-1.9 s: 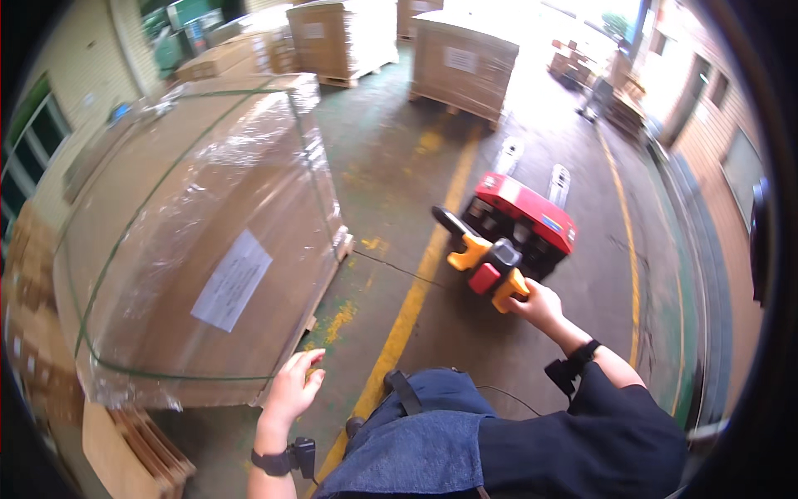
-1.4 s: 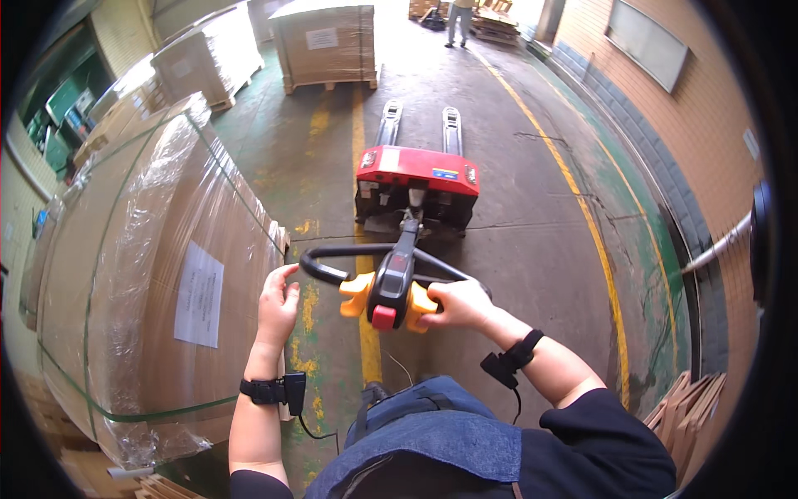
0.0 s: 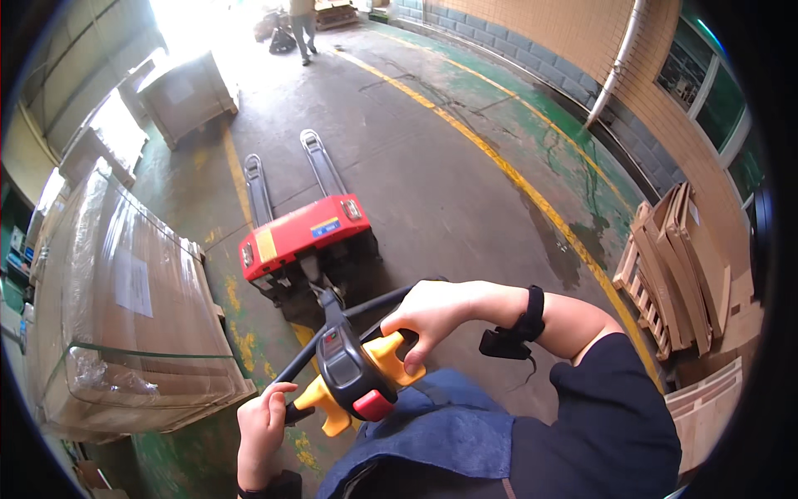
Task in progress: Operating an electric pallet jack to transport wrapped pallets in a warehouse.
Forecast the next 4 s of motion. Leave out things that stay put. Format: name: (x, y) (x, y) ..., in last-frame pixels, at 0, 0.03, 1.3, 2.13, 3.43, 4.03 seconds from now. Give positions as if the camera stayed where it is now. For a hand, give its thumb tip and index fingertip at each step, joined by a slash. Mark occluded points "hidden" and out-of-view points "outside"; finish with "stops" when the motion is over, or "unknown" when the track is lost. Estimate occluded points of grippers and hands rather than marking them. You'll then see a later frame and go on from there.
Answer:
red electric pallet jack: (312, 256) (317, 258) (252, 337) (242, 333) (325, 145) (324, 93)
left hand: (280, 392)/(292, 390) (281, 393)/(293, 391) (195, 250)/(208, 245) (203, 249)/(214, 246) (293, 76)/(299, 80) (314, 42)/(318, 47)
right hand: (409, 370)/(400, 339) (413, 370)/(403, 337) (345, 243)/(360, 228) (363, 237)/(369, 233) (399, 63)/(395, 69) (390, 34)/(386, 39)

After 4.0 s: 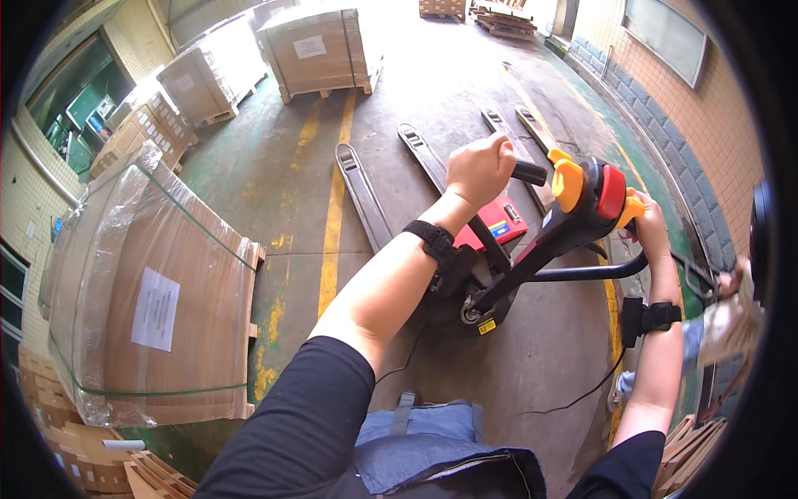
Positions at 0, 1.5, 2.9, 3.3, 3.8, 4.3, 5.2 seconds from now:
red electric pallet jack: (476, 256) (423, 53) (306, 52) (279, 61) (253, 61) (242, 60) (247, 50)
left hand: (505, 144)/(507, 150) (436, 34)/(429, 34) (246, 54)/(248, 60) (212, 67)/(216, 71) (209, 58)/(215, 60) (228, 41)/(234, 43) (225, 74)/(227, 76)
right hand: (631, 196)/(618, 194) (459, 22)/(458, 26) (278, 30)/(281, 34) (254, 34)/(259, 39) (249, 32)/(254, 37) (265, 25)/(266, 26) (242, 65)/(244, 70)

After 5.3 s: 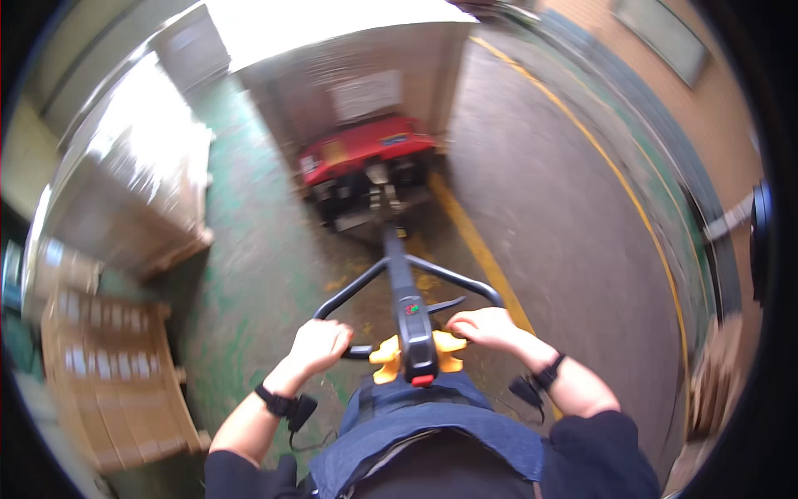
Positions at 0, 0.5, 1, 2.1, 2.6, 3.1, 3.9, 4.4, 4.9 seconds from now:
red electric pallet jack: (374, 181) (390, 181) (408, 180) (346, 195) (349, 188) (364, 176) (357, 186) (367, 181) (370, 177)
left hand: (348, 336)/(347, 339) (341, 313)/(344, 314) (339, 331)/(346, 334) (339, 267)/(340, 268) (358, 330)/(355, 332) (380, 382)/(368, 390) (355, 322)/(351, 319) (378, 405)/(367, 398) (363, 404)/(361, 397)
right hand: (456, 326)/(456, 330) (439, 295)/(438, 292) (450, 330)/(459, 334) (460, 269)/(456, 275) (468, 319)/(466, 318) (447, 374)/(457, 384) (453, 305)/(461, 306) (442, 385)/(448, 387) (464, 389)/(462, 382)

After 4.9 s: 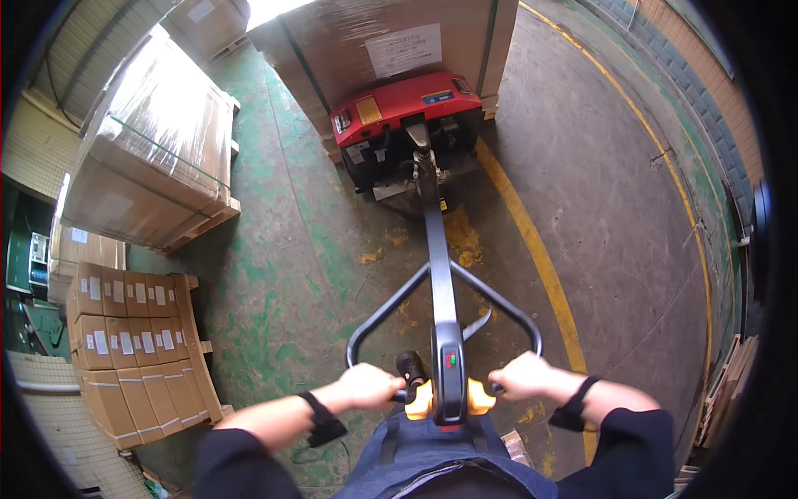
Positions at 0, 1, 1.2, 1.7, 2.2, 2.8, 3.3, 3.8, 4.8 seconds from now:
red electric pallet jack: (414, 137) (415, 143) (406, 149) (407, 146) (402, 139) (383, 126) (390, 97) (360, 59) outside
shrink-wrapped carton on wooden pallet: (393, 50) (393, 50) (393, 50) (393, 50) (393, 50) (386, 14) (385, 8) (376, 10) outside
left hand: (392, 400)/(390, 392) (406, 405)/(407, 398) (389, 395)/(391, 381) (400, 410)/(399, 401) (405, 395)/(404, 384) (354, 104)/(357, 121) outside/(352, 17) outside outside
right hand: (503, 392)/(502, 384) (493, 401)/(492, 395) (511, 383)/(504, 373) (502, 398)/(497, 391) (493, 399)/(493, 378) (527, 86)/(527, 127) outside/(496, 25) outside outside

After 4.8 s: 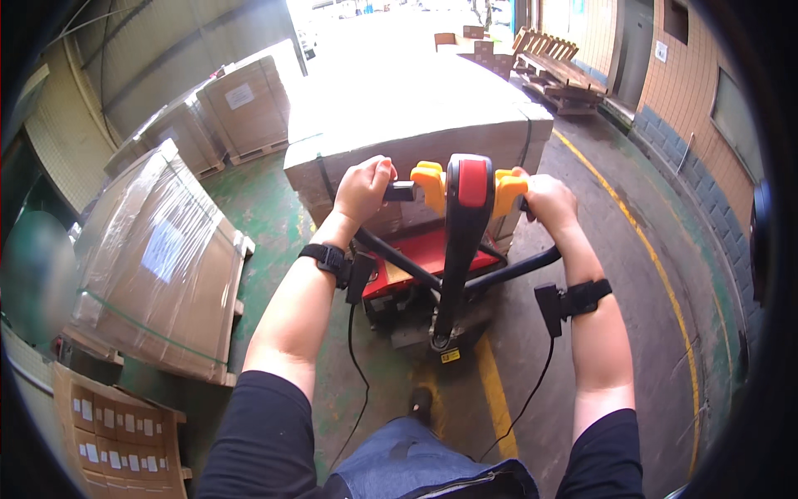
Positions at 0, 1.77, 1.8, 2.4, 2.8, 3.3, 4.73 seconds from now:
red electric pallet jack: (436, 289) (385, 99) (383, 97) (362, 81) (349, 74) (335, 70) (316, 66)
shrink-wrapped carton on wooden pallet: (418, 143) (371, 72) (369, 72) (356, 63) (346, 60) (336, 56) (329, 58)
left hand: (387, 163)/(392, 179) (366, 59)/(365, 65) (364, 58)/(363, 64) (337, 55)/(337, 60) (332, 50)/(332, 55) (315, 52)/(314, 57) (315, 59)/(315, 63)
right hand: (522, 173)/(523, 194) (412, 53)/(417, 62) (409, 52)/(414, 60) (377, 46)/(381, 53) (365, 43)/(369, 48) (340, 42)/(347, 50) (347, 48)/(348, 53)

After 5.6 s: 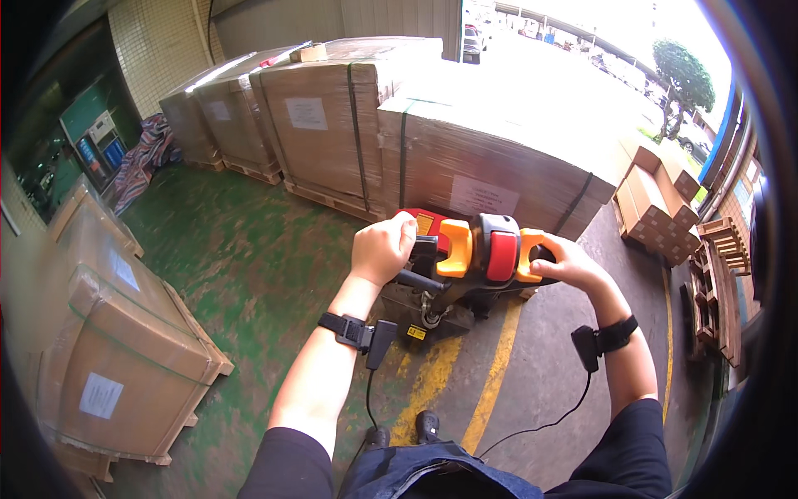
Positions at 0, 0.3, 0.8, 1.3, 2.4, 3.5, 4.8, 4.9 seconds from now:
red electric pallet jack: (443, 277) (438, 297) (400, 368) (386, 411) (321, 320) (236, 289) (208, 354) (207, 354)
shrink-wrapped carton on wooden pallet: (496, 168) (495, 185) (468, 250) (417, 290) (347, 222) (274, 192) (266, 217) (265, 218)
left hand: (412, 221)/(412, 227) (398, 234)/(400, 242) (365, 304)/(371, 306) (360, 353)/(367, 346) (332, 368)/(336, 365) (183, 288)/(191, 292) stops
right hand: (529, 267)/(527, 237) (518, 300)/(528, 270) (515, 370)/(521, 360) (550, 390)/(544, 380) outside/(482, 463) outside (448, 385)/(440, 411) (451, 388)/(441, 417)

